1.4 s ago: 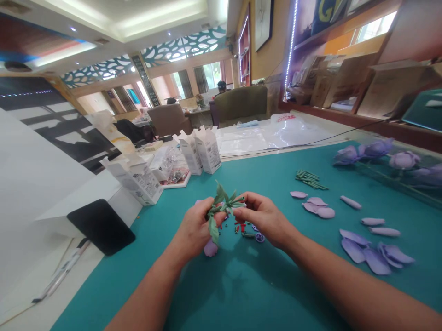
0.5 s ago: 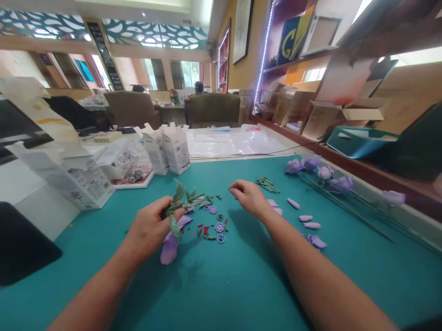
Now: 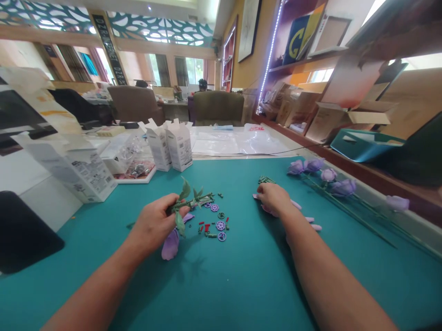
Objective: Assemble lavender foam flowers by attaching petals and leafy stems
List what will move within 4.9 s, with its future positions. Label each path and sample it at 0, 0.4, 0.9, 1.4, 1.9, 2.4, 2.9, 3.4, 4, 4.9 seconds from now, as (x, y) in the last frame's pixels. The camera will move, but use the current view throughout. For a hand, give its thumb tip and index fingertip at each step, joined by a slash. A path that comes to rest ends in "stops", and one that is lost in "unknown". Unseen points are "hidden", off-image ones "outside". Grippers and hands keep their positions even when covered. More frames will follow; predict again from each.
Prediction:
green leafy flower stem with bud: (180, 204) (180, 207) (195, 219) (188, 213) (181, 208) (168, 200) (172, 204) (174, 205) stops
small lavender petal: (256, 196) (256, 196) (256, 196) (257, 198) (250, 187) (216, 185) (198, 207) (193, 206) stops
left hand: (188, 209)/(174, 217) (187, 210)/(177, 219) (194, 225)/(192, 227) (188, 215)/(185, 221) (185, 211)/(175, 221) (176, 204)/(170, 212) (177, 208)/(166, 216) (179, 208)/(167, 217) (180, 210)/(168, 218) (182, 209)/(171, 219)
right hand: (260, 196)/(258, 195) (260, 191)/(260, 195) (264, 191)/(266, 195) (261, 194)/(260, 195) (250, 189)/(250, 191) (210, 186)/(213, 192) (195, 206)/(201, 211) (194, 206)/(199, 213) (192, 207)/(200, 216) (191, 207)/(201, 218)

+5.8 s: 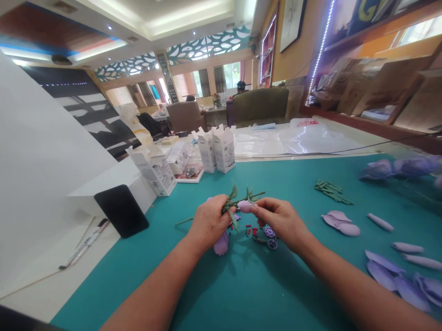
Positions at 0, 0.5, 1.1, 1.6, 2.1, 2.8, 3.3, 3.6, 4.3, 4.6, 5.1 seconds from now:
green leafy flower stem with bud: (229, 205) (229, 206) (226, 201) (226, 202) (228, 206) (231, 214) (237, 221) (237, 222) (240, 223) stops
small lavender petal: (349, 229) (349, 229) (349, 229) (317, 210) (284, 190) (260, 186) (253, 196) (247, 202) (253, 202) stops
left hand: (233, 208)/(225, 216) (234, 208)/(224, 216) (232, 203)/(222, 212) (231, 204)/(221, 212) (230, 207)/(227, 214) (235, 206)/(236, 207) (239, 210)/(240, 208) (239, 211)/(238, 211) (243, 212)/(242, 213) stops
right hand: (244, 206)/(252, 215) (249, 205)/(255, 211) (308, 195)/(304, 199) (332, 218)/(323, 214) (282, 188)/(286, 196) (261, 187)/(259, 184) (259, 192)/(261, 191) (257, 195)/(259, 195) stops

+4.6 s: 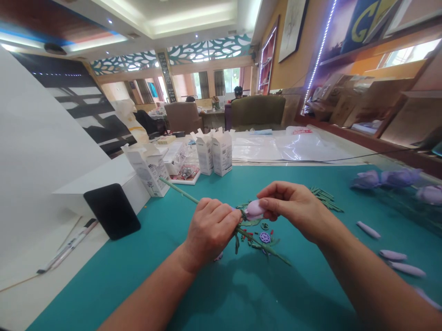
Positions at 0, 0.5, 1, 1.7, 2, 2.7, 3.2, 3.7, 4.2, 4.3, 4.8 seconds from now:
green leafy flower stem with bud: (238, 229) (238, 230) (239, 230) (239, 230) (238, 229) (232, 222) (227, 210) (221, 204) (216, 205) (214, 204) (214, 210)
small lavender petal: (254, 209) (255, 209) (254, 210) (254, 210) (254, 210) (260, 205) (251, 199) (242, 207) (241, 209) (239, 209) hidden
small lavender petal: (337, 229) (337, 229) (337, 229) (337, 229) (337, 229) (337, 229) (337, 229) (331, 229) (326, 231) (321, 232) (326, 232)
left hand: (241, 218)/(240, 218) (241, 218)/(241, 219) (241, 220)/(241, 219) (241, 220)/(239, 221) (241, 219)/(241, 220) (242, 215)/(239, 215) (231, 208)/(229, 213) (228, 208)/(217, 216) (228, 213)/(222, 216) (229, 212)/(222, 215) (233, 197)/(219, 211)
right hand: (257, 202)/(259, 201) (256, 203)/(259, 203) (257, 204)/(259, 203) (255, 206)/(259, 206) (256, 205)/(258, 204) (260, 203)/(259, 204) (323, 189)/(318, 191) (333, 232)/(327, 225) (326, 231)/(326, 231) (324, 231)/(325, 233) (327, 231)/(324, 229)

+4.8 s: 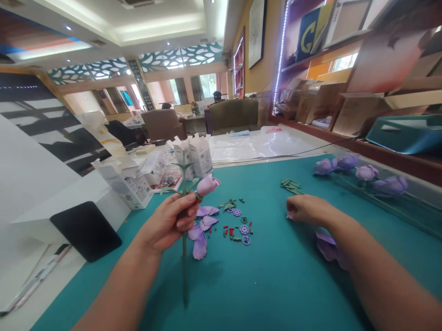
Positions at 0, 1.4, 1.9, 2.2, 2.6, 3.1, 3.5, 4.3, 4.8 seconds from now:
green leafy flower stem with bud: (185, 211) (203, 219) stops
small lavender petal: (289, 216) (224, 203) (222, 203) (220, 206) (218, 206) (217, 207) (218, 208) (220, 204) (218, 208)
left hand: (201, 197)/(191, 211) (210, 207)/(206, 219) (208, 210)/(205, 226) (207, 211)/(206, 226) (208, 210)/(206, 226) (208, 210)/(205, 228) (211, 209)/(207, 224) (211, 212)/(207, 227) (208, 214)/(211, 223)
right hand: (293, 215)/(291, 214) (232, 202)/(234, 210) (231, 205)/(240, 214) (229, 209)/(236, 218) (228, 206)/(233, 216) (227, 206)/(233, 217) (230, 207)/(231, 218) (227, 204)/(232, 208) (236, 188)/(235, 196)

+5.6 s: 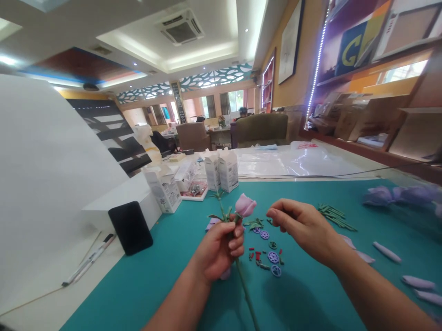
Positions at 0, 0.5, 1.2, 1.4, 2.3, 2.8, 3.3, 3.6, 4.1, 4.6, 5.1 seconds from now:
green leafy flower stem with bud: (231, 234) (233, 233) (235, 234) (228, 231) (185, 220) (183, 222) (181, 226) (180, 226) (180, 231) stops
left hand: (238, 226)/(238, 224) (233, 222)/(235, 212) (239, 221)/(246, 223) (237, 219)/(243, 220) (193, 215)/(195, 217) (193, 218)/(194, 219) (192, 220)/(193, 220) (192, 219)/(191, 220) (193, 206)/(188, 213) (213, 212)/(205, 221) (256, 220)/(252, 228)
right hand: (268, 211)/(271, 224) (247, 262)/(258, 271) (244, 265)/(250, 277) (245, 259)/(248, 270) (245, 257)/(248, 266) (243, 261)/(247, 271) (243, 263)/(247, 273) (244, 263)/(247, 272) (247, 259)/(246, 262) (263, 230)/(261, 232) (282, 256)/(279, 259)

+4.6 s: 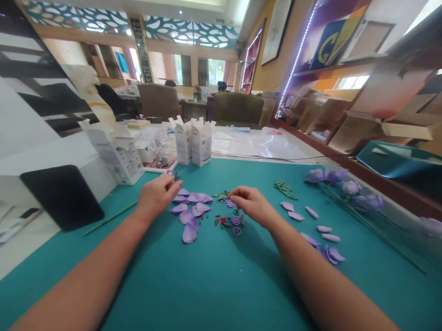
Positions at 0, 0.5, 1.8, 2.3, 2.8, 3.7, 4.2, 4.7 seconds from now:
purple spoked ring: (235, 221) (236, 223) (240, 202) (239, 202) (239, 202) (231, 201) stops
purple spoked ring: (237, 230) (237, 230) (237, 230) (237, 230) (228, 216) (217, 203) stops
left hand: (180, 183)/(170, 192) (225, 189)/(219, 198) (237, 223)/(234, 220) (237, 224)/(231, 216) (235, 218)/(233, 217) (230, 203)/(234, 202) (232, 205)/(235, 202) (233, 207)/(236, 205)
right hand: (229, 199)/(227, 202) (242, 220)/(240, 223) (237, 206)/(239, 204) (236, 208)/(237, 203) (238, 201)/(240, 203) (232, 205)/(234, 207) stops

